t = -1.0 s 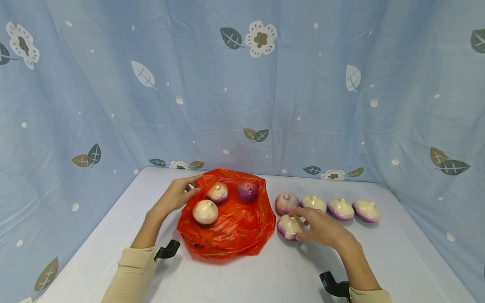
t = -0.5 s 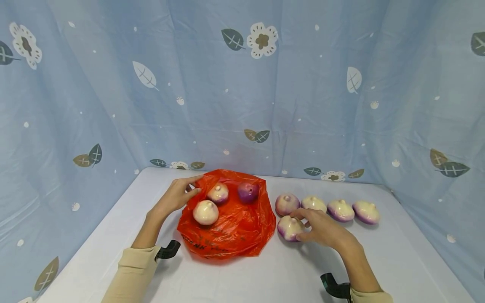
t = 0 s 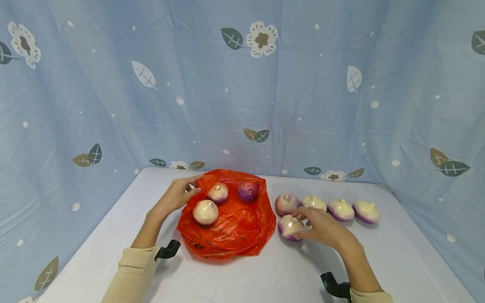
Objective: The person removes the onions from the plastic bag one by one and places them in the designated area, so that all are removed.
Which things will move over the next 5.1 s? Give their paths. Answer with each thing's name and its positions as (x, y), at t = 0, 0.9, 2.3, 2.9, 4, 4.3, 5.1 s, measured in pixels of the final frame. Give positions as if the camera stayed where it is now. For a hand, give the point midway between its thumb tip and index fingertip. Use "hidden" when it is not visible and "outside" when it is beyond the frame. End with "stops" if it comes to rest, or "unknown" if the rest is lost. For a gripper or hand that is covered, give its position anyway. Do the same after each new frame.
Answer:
right hand: (294, 230) (296, 226) (243, 224) (223, 227) (200, 217) stops

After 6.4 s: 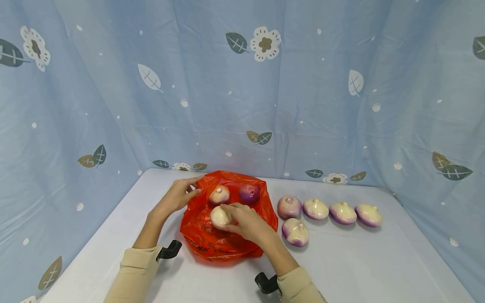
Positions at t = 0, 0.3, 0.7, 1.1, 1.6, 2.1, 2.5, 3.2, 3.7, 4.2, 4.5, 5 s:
cream white onion: (221, 217) (227, 215) (236, 211) (246, 207) (261, 204) (280, 202) (292, 204) (306, 206) (315, 212) (320, 224) (322, 230) (323, 233)
right hand: (219, 220) (225, 218) (234, 215) (244, 211) (261, 208) (281, 208) (294, 209) (309, 209) (317, 216) (321, 227) (322, 232) (322, 235)

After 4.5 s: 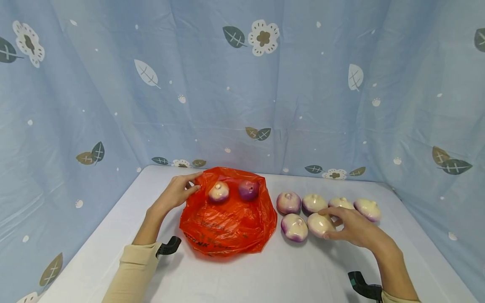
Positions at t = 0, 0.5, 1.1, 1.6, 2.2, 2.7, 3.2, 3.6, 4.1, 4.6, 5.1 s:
right hand: (321, 228) (321, 231) (324, 231) (323, 230) (325, 226) (324, 220) (319, 215) (307, 214) (285, 213) (255, 210) (233, 208)

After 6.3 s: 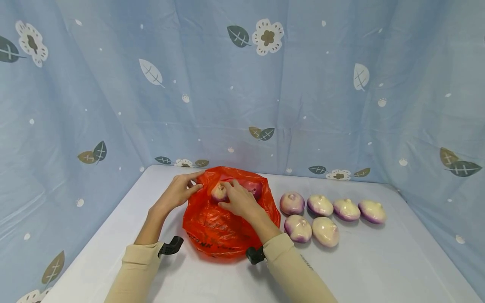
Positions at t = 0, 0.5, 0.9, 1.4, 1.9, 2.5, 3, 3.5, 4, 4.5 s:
white and purple onion: (221, 192) (221, 193) (220, 196) (221, 200) (221, 208) (230, 220) (242, 213) (256, 208) (275, 204) (297, 205)
right hand: (217, 195) (217, 196) (217, 197) (217, 201) (218, 209) (227, 222) (239, 216) (253, 212) (275, 208) (297, 210)

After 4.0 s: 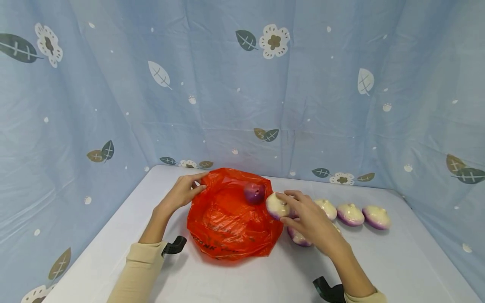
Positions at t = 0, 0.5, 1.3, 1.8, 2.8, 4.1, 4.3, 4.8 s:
white and purple onion: (279, 205) (300, 208) (331, 211) (347, 213) (360, 227) (358, 240) stops
right hand: (278, 210) (301, 212) (332, 213) (346, 216) (361, 230) (358, 238) stops

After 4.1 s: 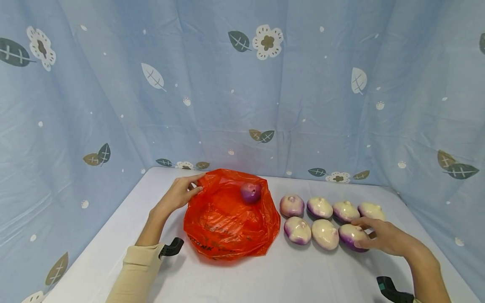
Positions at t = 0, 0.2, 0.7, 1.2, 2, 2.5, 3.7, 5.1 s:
right hand: (354, 235) (353, 234) (355, 235) (354, 234) (357, 235) (359, 233) (334, 219) (257, 210)

